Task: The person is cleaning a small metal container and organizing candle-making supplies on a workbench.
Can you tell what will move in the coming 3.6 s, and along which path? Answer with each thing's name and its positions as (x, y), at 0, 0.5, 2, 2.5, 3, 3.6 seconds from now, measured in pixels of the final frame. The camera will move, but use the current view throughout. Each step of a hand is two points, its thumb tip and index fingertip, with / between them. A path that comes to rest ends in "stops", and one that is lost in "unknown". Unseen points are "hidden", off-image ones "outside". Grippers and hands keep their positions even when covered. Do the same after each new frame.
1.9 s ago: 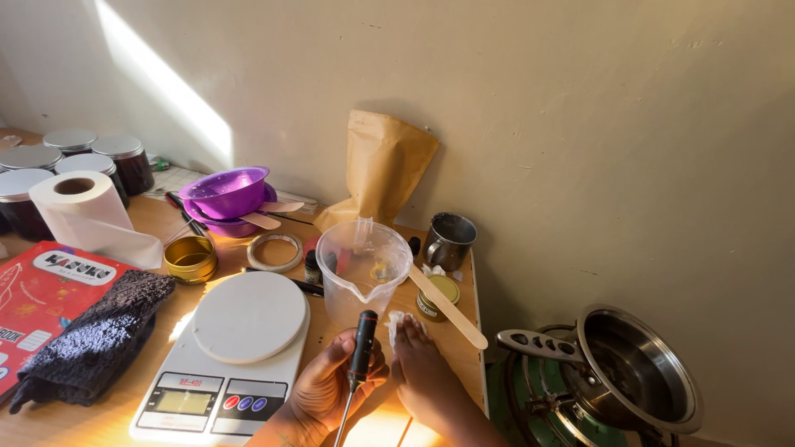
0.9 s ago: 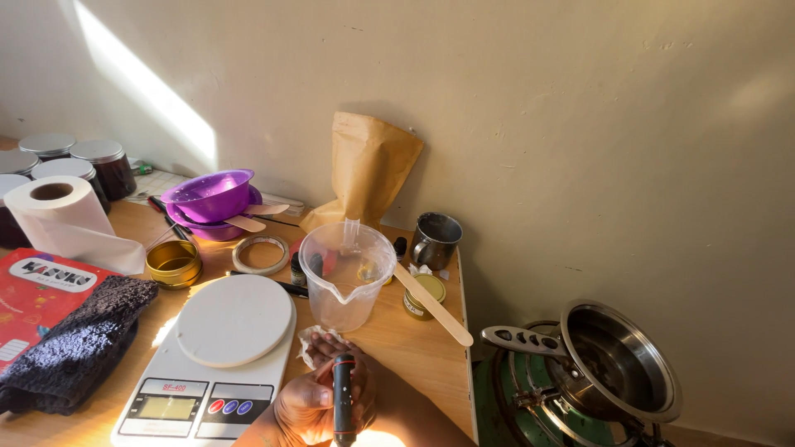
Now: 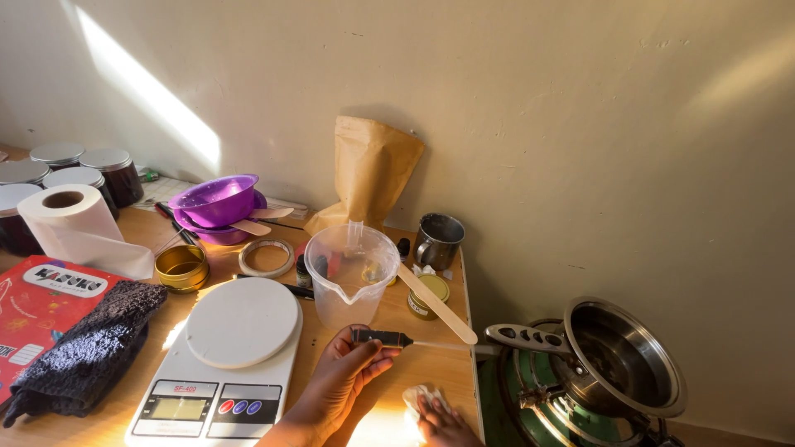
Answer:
black digital probe thermometer: (395, 340) (385, 353) (397, 376) stops
small crumpled white tissue: (422, 400) (401, 400) (349, 345) (351, 344) (356, 334) (358, 293)
clear plastic measuring jug: (352, 276) (352, 276) (352, 276) (356, 277) (339, 235) (321, 222)
left hand: (379, 341)/(372, 340) (373, 359)/(359, 355) (309, 312)/(297, 294) (327, 271)/(313, 281) (297, 244)/(305, 246) (277, 236)/(280, 246)
right hand: (420, 443)/(419, 417) (391, 419)/(391, 409) (326, 404)/(341, 353) (320, 406)/(341, 351) (310, 376)/(351, 338) (323, 314)/(353, 293)

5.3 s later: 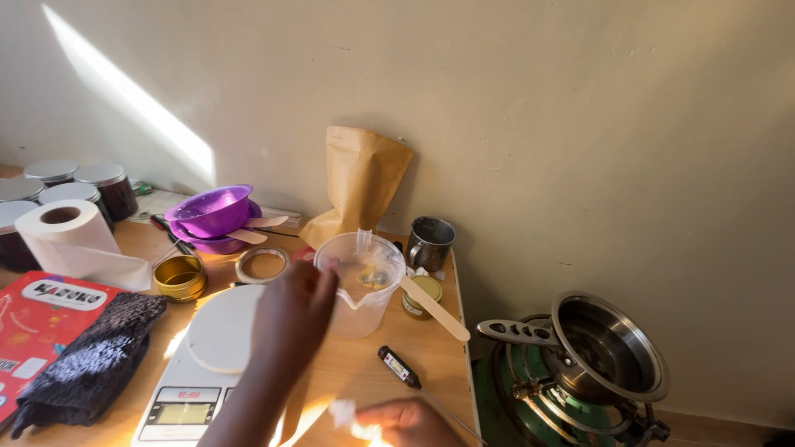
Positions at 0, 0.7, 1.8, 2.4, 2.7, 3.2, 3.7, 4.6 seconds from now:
small crumpled white tissue: (352, 418) (360, 360) (357, 363) (351, 362) (372, 374) (319, 441) (399, 440) hidden
left hand: (332, 265)/(319, 302) (336, 368)/(329, 363) (372, 377)/(369, 368) (358, 368)/(352, 369) (351, 362)/(364, 328) (322, 334)/(323, 346) (314, 336)/(325, 354) (317, 334)/(322, 357)
right hand: (382, 435)/(353, 417) (386, 367)/(382, 356) (368, 378)/(369, 371) (359, 389)/(364, 360) (389, 378)/(375, 367) outside (402, 441)/(404, 444) unknown

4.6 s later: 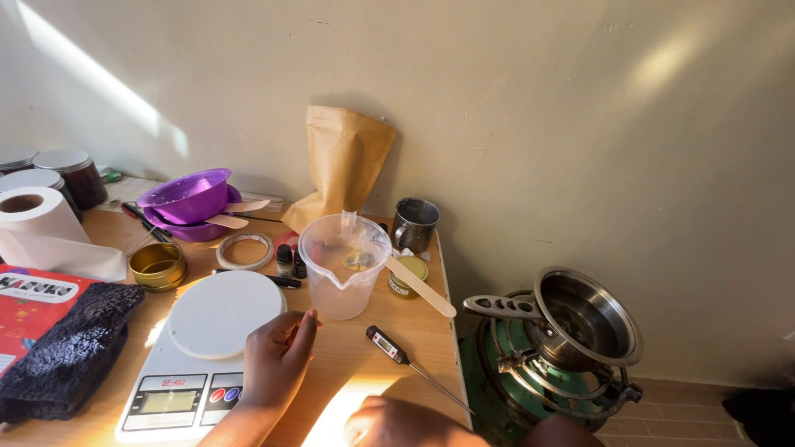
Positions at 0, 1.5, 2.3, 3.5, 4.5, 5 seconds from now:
left hand: (312, 317)/(318, 339) (356, 356)/(356, 363) (364, 376)/(382, 380) (361, 368)/(339, 371) (365, 375)/(373, 357) (349, 355)/(354, 356)

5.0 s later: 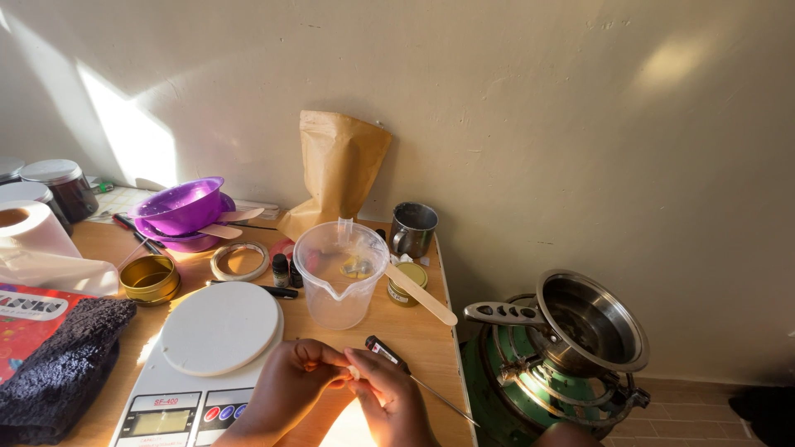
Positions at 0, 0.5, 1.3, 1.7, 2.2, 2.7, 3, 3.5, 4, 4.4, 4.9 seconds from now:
small crumpled white tissue: (353, 371) (386, 304) (405, 259) stops
small metal cup with handle: (414, 230) (414, 230) (406, 226) (409, 222) (434, 272) (347, 353) (348, 351) (344, 348) (350, 349) (358, 357) (360, 346)
left hand: (346, 369)/(352, 370) (342, 350)/(336, 359) (340, 340)/(321, 361) (347, 345)/(325, 365) (367, 376)/(360, 348) (348, 404)/(346, 325) (357, 404)/(337, 325) (359, 393)/(333, 328) (364, 388)/(334, 329) (374, 405)/(340, 331) (371, 396)/(341, 325)
right hand: (357, 385)/(346, 355) (391, 313)/(386, 306) (408, 233)/(412, 224) (415, 230)/(416, 229) (458, 295)/(453, 284) (406, 384)/(382, 353) (386, 384)/(394, 348) (384, 374)/(386, 353) (395, 367)/(395, 345) (402, 375)/(399, 358) (404, 374)/(399, 355)

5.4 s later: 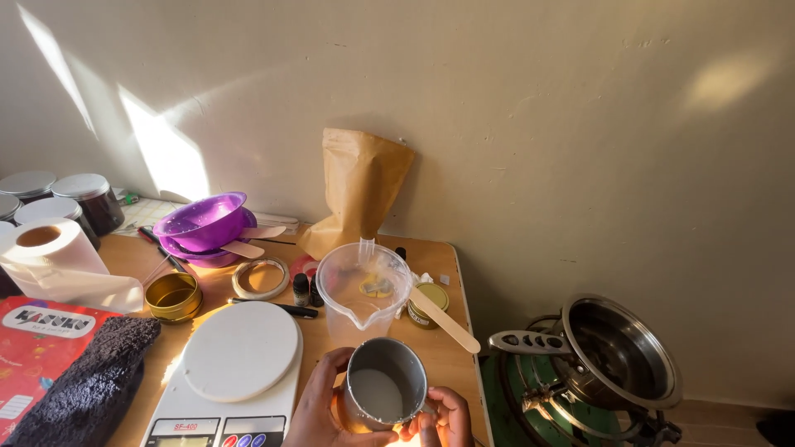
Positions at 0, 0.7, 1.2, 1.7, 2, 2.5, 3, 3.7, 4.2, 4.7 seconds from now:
small metal cup with handle: (385, 382) (387, 401) (378, 395) (377, 389) (376, 387) (315, 359) (296, 300) (265, 222) (138, 204) outside
left hand: (395, 433)/(361, 352) outside/(361, 373) outside/(352, 369) (387, 440)/(340, 364) (385, 439)/(338, 362) (335, 407)/(250, 316) (286, 355)/(228, 235) (258, 269)/(193, 157) (87, 233)/(68, 137) outside
right hand: (426, 415)/(431, 396) (438, 423)/(430, 410) (431, 409)/(420, 416) (429, 393)/(415, 405) (426, 395)/(414, 408) (397, 364)/(377, 385) (392, 322)/(377, 339) (375, 243)/(357, 262) (261, 231)/(240, 249) (96, 222)/(64, 242)

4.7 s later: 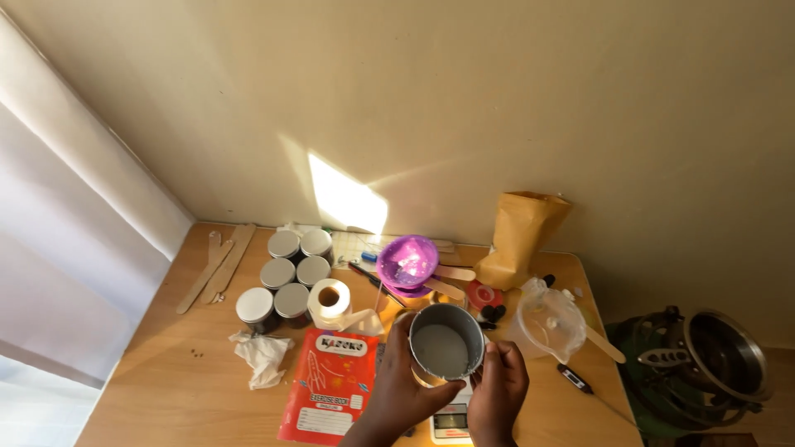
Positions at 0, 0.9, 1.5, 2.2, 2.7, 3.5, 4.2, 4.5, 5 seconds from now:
small metal cup with handle: (445, 343) (388, 349) (360, 353) (414, 342) (419, 339) (402, 358) (390, 352) stops
dark gray folded towel: (380, 363) (380, 363) (380, 363) (384, 358) (352, 352) (339, 358) (346, 360) (339, 362) (362, 367)
red exercise book: (329, 386) (329, 386) (329, 386) (329, 386) (329, 386) (329, 386) (329, 386) (323, 356) hidden
left hand: (457, 378)/(424, 312) (401, 381)/(375, 324) (370, 377)/(344, 332) (395, 384)/(365, 369) (348, 368)/(346, 356) (336, 376)/(331, 357) (323, 354)/(346, 364) (314, 370)/(277, 355) unknown
right hand: (490, 343)/(486, 358) (431, 364)/(420, 364) (398, 372)/(391, 362) (441, 366)/(438, 364) (445, 366)/(442, 366) (428, 382)/(425, 381) (341, 359)/(364, 346) (341, 357)/(346, 344) (379, 357)/(386, 352)

